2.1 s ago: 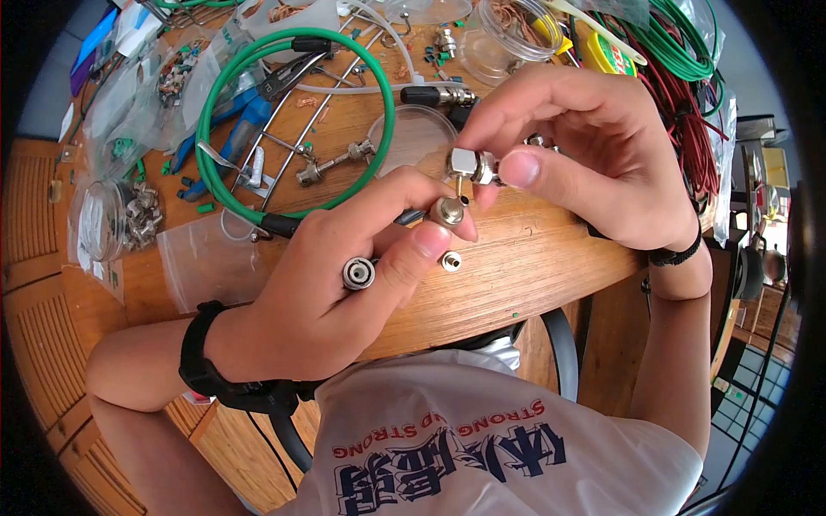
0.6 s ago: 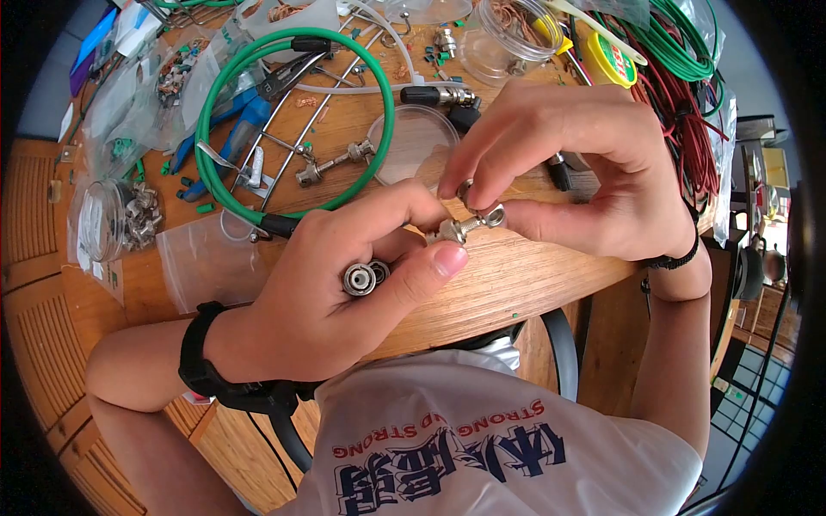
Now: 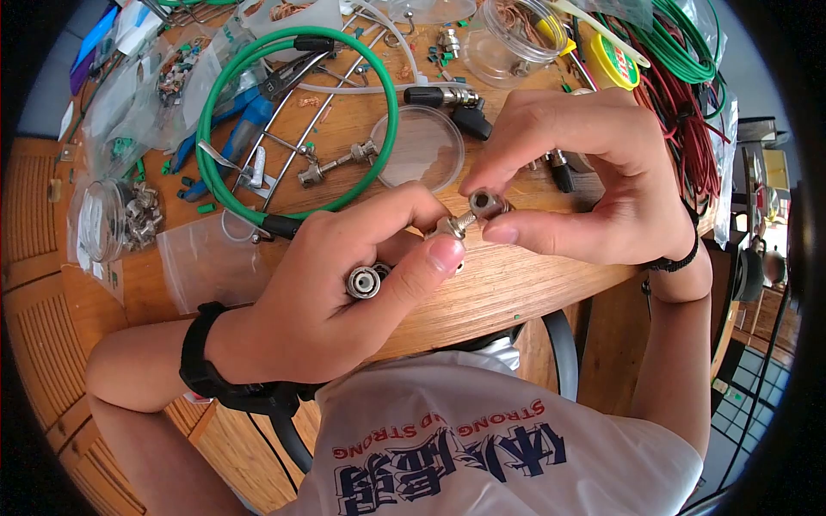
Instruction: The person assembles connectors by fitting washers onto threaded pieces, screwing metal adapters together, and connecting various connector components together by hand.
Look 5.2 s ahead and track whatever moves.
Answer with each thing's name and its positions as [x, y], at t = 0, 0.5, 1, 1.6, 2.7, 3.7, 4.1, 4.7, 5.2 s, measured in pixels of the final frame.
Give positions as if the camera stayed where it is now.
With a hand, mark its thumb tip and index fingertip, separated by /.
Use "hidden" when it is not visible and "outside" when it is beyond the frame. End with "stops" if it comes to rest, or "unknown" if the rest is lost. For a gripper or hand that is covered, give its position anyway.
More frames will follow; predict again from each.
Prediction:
silver right-angle BNC connector: [488, 204] [500, 119] [504, 108] stops
left hand: [449, 248]/[437, 258] [445, 251]/[429, 271] [446, 253]/[425, 273] [453, 253]/[436, 272] [441, 250]/[429, 269] [452, 236]/[424, 271] unknown
right hand: [496, 233]/[491, 196] [525, 133]/[523, 101] [531, 122]/[529, 96] [584, 55]/[613, 71] [600, 123]/[594, 110] [605, 130]/[599, 121] [583, 163]/[579, 133] [578, 167]/[583, 148] [579, 174]/[576, 148]

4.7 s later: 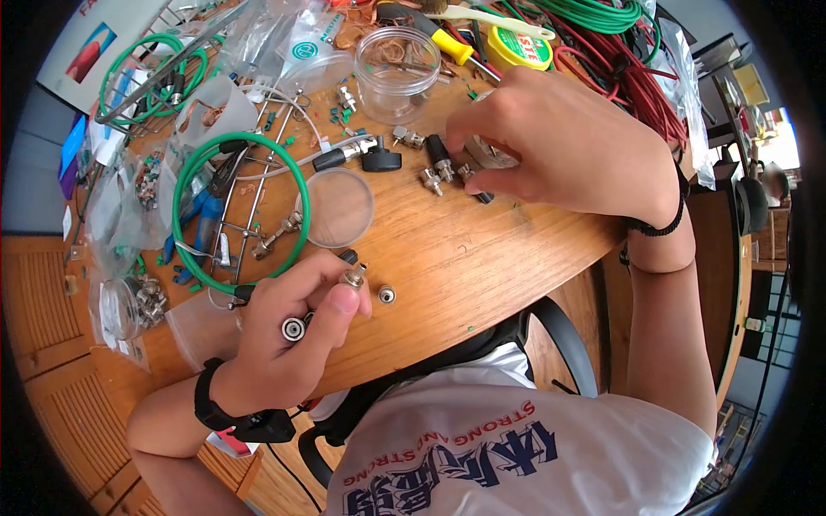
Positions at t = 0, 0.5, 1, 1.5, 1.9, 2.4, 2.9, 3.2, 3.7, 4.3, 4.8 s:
silver multi-connector BNC adapter assembly: [319, 308] [318, 309] [319, 308] [320, 308] [321, 309] [319, 306] [321, 308] [325, 308] [332, 309] stops
BNC connector with black boot: [475, 184] [475, 184] [475, 184] [475, 184] [475, 184] [475, 184] [469, 180] [428, 230] [409, 263] [406, 273] [403, 281]
left hand: [349, 287]/[357, 307] [351, 289]/[358, 305] [351, 288]/[359, 308] [350, 283]/[355, 308] [352, 288]/[359, 307] [347, 283]/[355, 307] [353, 293]/[356, 300] [351, 289]/[356, 298] [370, 303]/[360, 293] [372, 309]/[354, 314] [378, 311]/[362, 300]
right hand: [487, 175]/[487, 154] [489, 180]/[481, 156] [493, 178]/[484, 152] [487, 174]/[486, 154] [484, 172]/[485, 149] [498, 185]/[486, 155] [491, 189]/[470, 164] [447, 235]/[434, 212] [410, 287]/[398, 254] [392, 306]/[374, 269] [398, 309]/[366, 267]

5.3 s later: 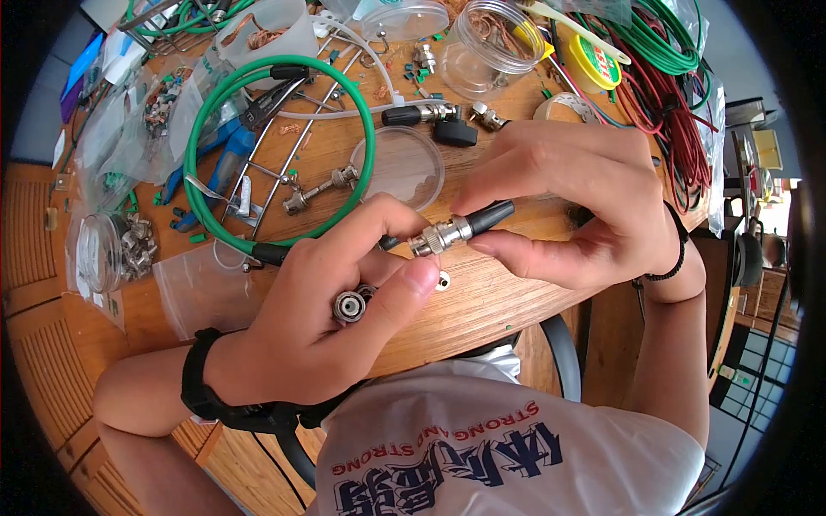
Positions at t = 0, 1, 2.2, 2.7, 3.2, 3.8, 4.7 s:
BNC connector with black boot: [472, 223] [479, 232] [477, 247] [478, 253] [467, 250] [469, 249] [476, 247]
left hand: [421, 264]/[417, 255] [418, 257]/[418, 265] [418, 275]/[414, 286] [434, 282]/[418, 275] [431, 283]/[424, 270] [417, 280]/[419, 271] [426, 281]/[425, 272]
right hand: [477, 244]/[478, 207] [477, 253]/[478, 215] [478, 273]/[472, 228] [477, 290]/[470, 231] [554, 426]/[532, 348] [707, 291]/[658, 223] [734, 175]/[688, 152]

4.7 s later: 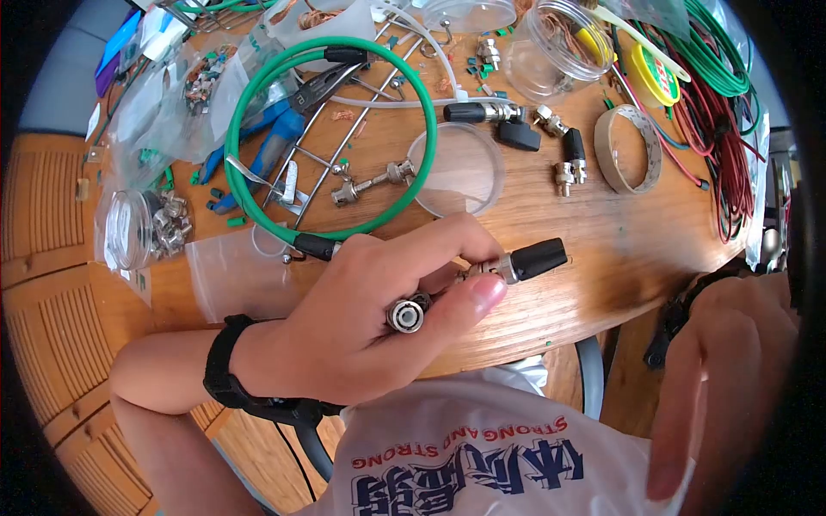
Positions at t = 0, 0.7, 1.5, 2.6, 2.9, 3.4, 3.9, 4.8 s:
silver multi-connector BNC adapter assembly: [439, 293] [437, 292] [448, 290] [456, 288] [461, 287] [462, 286] [456, 284] [445, 284]
left hand: [478, 293]/[476, 281] [482, 286]/[481, 285] [483, 289]/[472, 273] [493, 294]/[482, 281] [496, 294]/[481, 283] [493, 291]/[477, 282] [490, 291]/[491, 275] [478, 300]/[473, 285]
right hand: [785, 225]/[747, 191] [605, 117]/[615, 95] [746, 410]/[744, 411] unknown

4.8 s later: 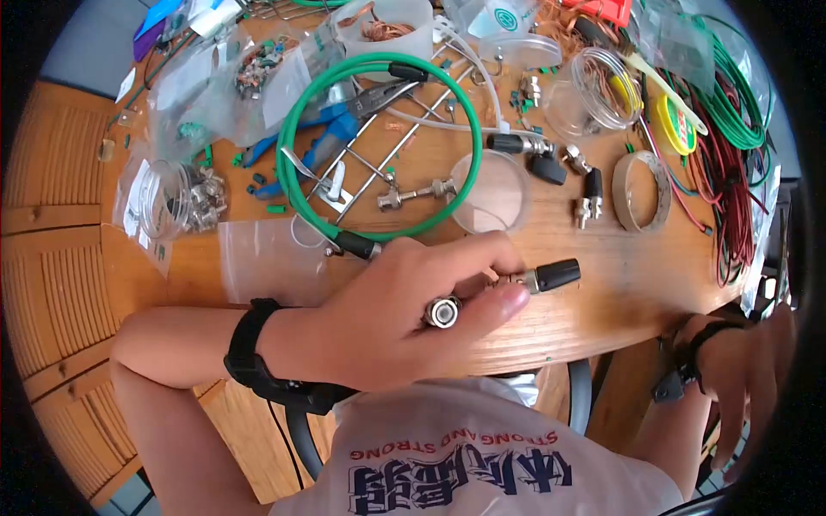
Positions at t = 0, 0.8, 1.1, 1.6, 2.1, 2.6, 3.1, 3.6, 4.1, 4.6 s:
silver multi-connector BNC adapter assembly: [475, 293] [461, 296] [459, 283] [456, 280] [455, 279] [456, 286] [455, 291] stops
silver right-angle BNC connector: [577, 160] [578, 157] [586, 171] [581, 272] [579, 269] [574, 252] [596, 194] [595, 218] [599, 216] [602, 215]
BNC connector with black boot: [551, 276] [532, 270] [525, 259] [518, 272] [518, 268] [521, 260] [522, 257] [521, 256] [523, 263] [523, 268]
left hand: [502, 310]/[498, 296] [505, 284]/[495, 292] [499, 270]/[508, 280] [501, 281]/[509, 264] [501, 277]/[504, 263] [502, 280]/[495, 291] [506, 281]/[480, 292] [505, 278]/[478, 293] [503, 286]/[481, 295] [504, 297]/[480, 305]
right hand: [504, 440]/[591, 339] [597, 179]/[605, 162] [604, 195]/[619, 181] [578, 292]/[625, 262] [576, 293]/[620, 273] [580, 276]/[620, 269] [602, 220]/[624, 186] [599, 230]/[615, 203] [580, 264]/[578, 221] [598, 242]/[607, 207]

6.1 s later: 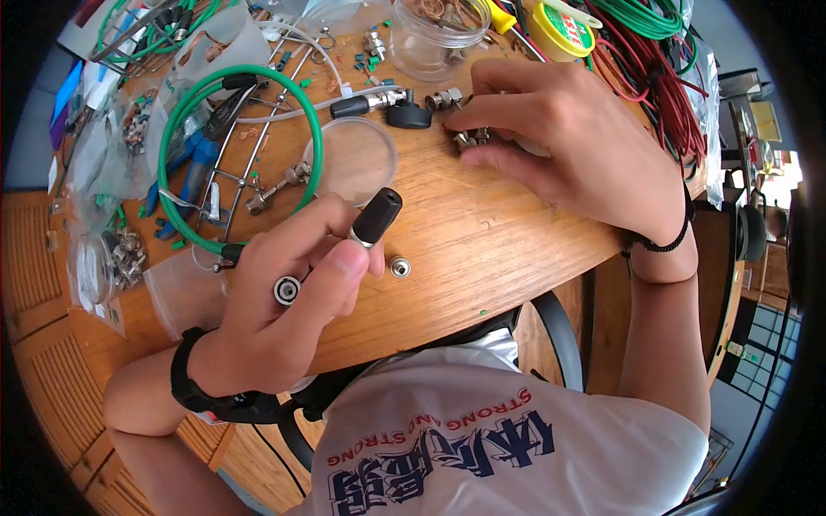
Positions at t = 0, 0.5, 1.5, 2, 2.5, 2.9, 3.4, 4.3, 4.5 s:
silver multi-connector BNC adapter assembly: [319, 266] [332, 272] [324, 270] [313, 262] [319, 264] [322, 271] [324, 272] [332, 276] [332, 277]
BNC connector with black boot: [374, 218] [391, 241] [383, 217] [355, 196] [359, 195] [378, 228] [386, 229] [397, 228] [398, 228]
straight silver BNC plug: [465, 139] [458, 205] [433, 186] [422, 159] stops
small silver knurled connector: [400, 267] [400, 267] [400, 267] [400, 267] [405, 262] [426, 190] [420, 200] [453, 84] [461, 87]
left hand: [358, 244]/[367, 266] [380, 268]/[387, 250] [364, 242]/[377, 267] [344, 224]/[368, 246] [351, 231]/[372, 244] [360, 260]/[372, 257] [368, 260]/[353, 276] [369, 257]/[357, 285] [372, 254]/[357, 283]
right hand: [485, 158]/[472, 123] [475, 211]/[463, 168] [465, 194]/[453, 171] [443, 254]/[428, 221] [440, 250]/[428, 236] [442, 198]/[425, 151] [442, 220]/[410, 170] [476, 106]/[459, 63] [479, 105]/[472, 79]

